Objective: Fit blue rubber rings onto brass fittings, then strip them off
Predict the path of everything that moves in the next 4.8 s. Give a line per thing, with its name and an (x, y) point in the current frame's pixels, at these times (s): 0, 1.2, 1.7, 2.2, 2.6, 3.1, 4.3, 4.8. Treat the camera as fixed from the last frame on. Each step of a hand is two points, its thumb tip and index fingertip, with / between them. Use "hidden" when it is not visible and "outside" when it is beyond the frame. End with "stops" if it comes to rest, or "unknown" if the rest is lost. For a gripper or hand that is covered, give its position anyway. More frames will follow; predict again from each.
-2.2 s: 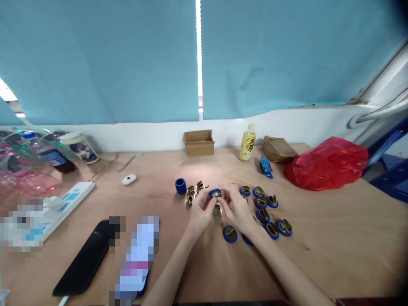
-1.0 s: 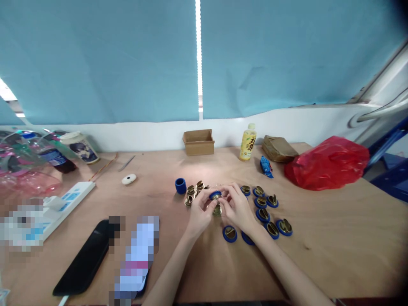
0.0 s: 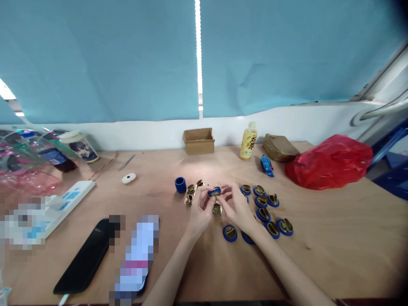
blue rubber ring: (215, 191) (214, 193) (215, 196) (219, 197) (198, 186) (175, 179) (180, 180) (180, 180)
round brass fitting: (215, 193) (214, 191) (215, 191) (218, 185) (222, 184) (223, 185) (221, 188) (217, 182)
left hand: (216, 197)/(213, 192) (210, 198)/(207, 193) (210, 199)/(208, 196) (215, 198)/(214, 195) (196, 187)/(196, 182) (181, 181)/(171, 176) (184, 182)/(173, 175) (209, 190)/(213, 187)
right hand: (220, 197)/(220, 189) (219, 198)/(218, 191) (217, 198)/(220, 196) (225, 189)/(220, 184) (227, 188)/(223, 181) (226, 189)/(221, 182) (224, 192)/(218, 185) (221, 199)/(212, 188)

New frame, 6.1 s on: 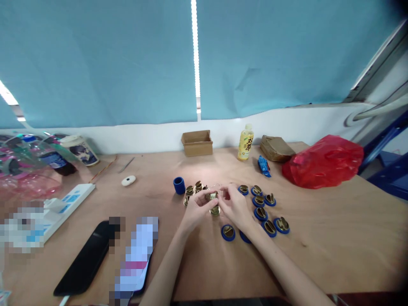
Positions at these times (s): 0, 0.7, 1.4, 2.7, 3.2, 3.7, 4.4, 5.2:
round brass fitting: (213, 196) (213, 196) (214, 198) (200, 223) (192, 206) hidden hidden hidden
blue rubber ring: (228, 233) (228, 233) (228, 233) (228, 233) (229, 233) (214, 195) (215, 193) (212, 195)
round brass fitting: (228, 230) (228, 230) (228, 230) (228, 230) (229, 230) (214, 196) stops
left hand: (218, 200)/(217, 191) (217, 200)/(216, 191) (220, 203)/(220, 192) (206, 230)/(206, 222) (195, 211)/(200, 207) (212, 193)/(216, 189) (218, 200)/(217, 189) (221, 206)/(217, 192)
right hand: (220, 196)/(219, 192) (217, 196)/(219, 200) (216, 196)/(222, 206) (223, 202)/(225, 209) (231, 230)/(229, 230) (219, 195)/(218, 197) (219, 195)/(217, 190) (220, 195)/(216, 193)

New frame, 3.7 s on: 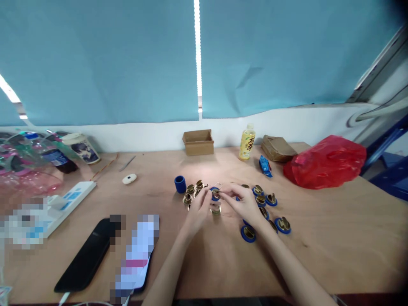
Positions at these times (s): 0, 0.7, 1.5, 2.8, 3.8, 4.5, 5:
blue rubber ring: (215, 194) (216, 192) (213, 194) (210, 193) (210, 191) (197, 185) (178, 178)
left hand: (213, 192)/(216, 188) (219, 199)/(218, 188) (222, 205)/(218, 191) (212, 195)/(213, 187) (215, 195)/(214, 185) (203, 188)/(197, 179) (181, 180)/(174, 170)

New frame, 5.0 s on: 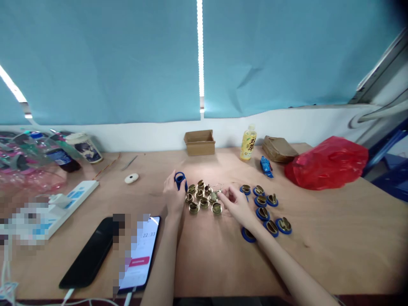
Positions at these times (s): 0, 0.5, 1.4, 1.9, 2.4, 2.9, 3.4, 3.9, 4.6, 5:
round brass fitting: (215, 196) (214, 197) (216, 191) (217, 195) (208, 189) (203, 205) (206, 208) (207, 212) (209, 220) (209, 220)
blue rubber ring: (245, 190) (245, 190) (245, 190) (245, 190) (245, 190) (245, 190) (244, 190) (222, 191) (214, 191) (213, 191)
round brass fitting: (245, 188) (245, 188) (245, 188) (245, 188) (245, 188) (245, 188) (245, 188) (223, 190) (214, 193) (213, 193)
left hand: (183, 179)/(176, 170) (184, 180)/(179, 171) (216, 194)/(215, 186) (223, 203)/(222, 189) (213, 194)/(209, 186) (209, 206)/(209, 209) (208, 211)/(208, 210) (214, 199)/(214, 197) (217, 197)/(220, 188) (216, 197)/(218, 188)
right hand: (219, 194)/(224, 199) (217, 195)/(222, 199) (216, 196)/(220, 199) (220, 196)/(225, 202) (231, 182)/(233, 192) (230, 194)/(224, 187) (248, 188)/(247, 187) (228, 187)/(226, 188) (217, 197)/(218, 189) (217, 197)/(216, 189)

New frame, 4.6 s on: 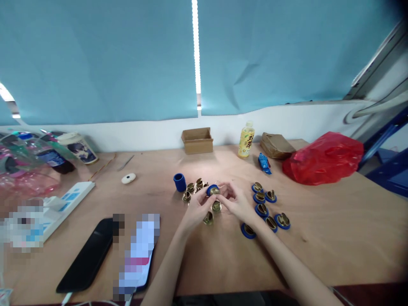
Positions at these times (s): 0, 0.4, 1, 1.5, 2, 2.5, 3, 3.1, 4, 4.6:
blue rubber ring: (213, 190) (212, 189) (213, 192) (213, 194) (214, 194) (213, 188) (184, 180) (179, 178) stops
left hand: (217, 195)/(219, 186) (216, 195)/(217, 186) (221, 203)/(220, 187) (220, 200)/(218, 187) (215, 194)/(217, 186) (215, 193)/(214, 184) (191, 183)/(183, 175) (183, 181)/(174, 173) (213, 191)/(216, 185) (214, 192)/(216, 186)
right hand: (217, 195)/(217, 187) (217, 195)/(216, 187) (220, 194)/(218, 193) (219, 196)/(219, 198) (220, 188)/(218, 188) (216, 194)/(222, 195) (218, 190)/(228, 193) (217, 192)/(226, 194) (215, 194)/(224, 195) (216, 194)/(218, 199)

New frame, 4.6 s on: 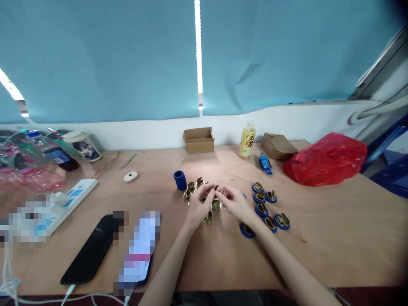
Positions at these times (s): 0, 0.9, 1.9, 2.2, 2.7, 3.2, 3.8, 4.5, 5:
round brass fitting: (208, 218) (208, 218) (208, 218) (208, 218) (203, 207) hidden hidden hidden hidden
round brass fitting: (216, 189) (216, 188) (203, 186) (192, 199) (195, 217) (201, 204) hidden hidden hidden
brass fitting with blue ring: (241, 196) (241, 196) (241, 196) (241, 196) (241, 196) (240, 196) (240, 196) (215, 188) (215, 188)
left hand: (214, 191)/(216, 185) (215, 190)/(214, 186) (201, 184)/(201, 181) (195, 198)/(195, 195) (195, 221)/(199, 213) (203, 205)/(205, 199) (215, 196)/(220, 191) (215, 188)/(214, 182) (217, 191)/(216, 184)
right hand: (216, 193)/(217, 198) (216, 192)/(222, 202) (222, 194)/(219, 194) (210, 215)/(208, 208) (205, 208)/(208, 199) (241, 192)/(239, 189) (239, 193)/(237, 189) (219, 195)/(215, 183) (219, 193)/(220, 183)

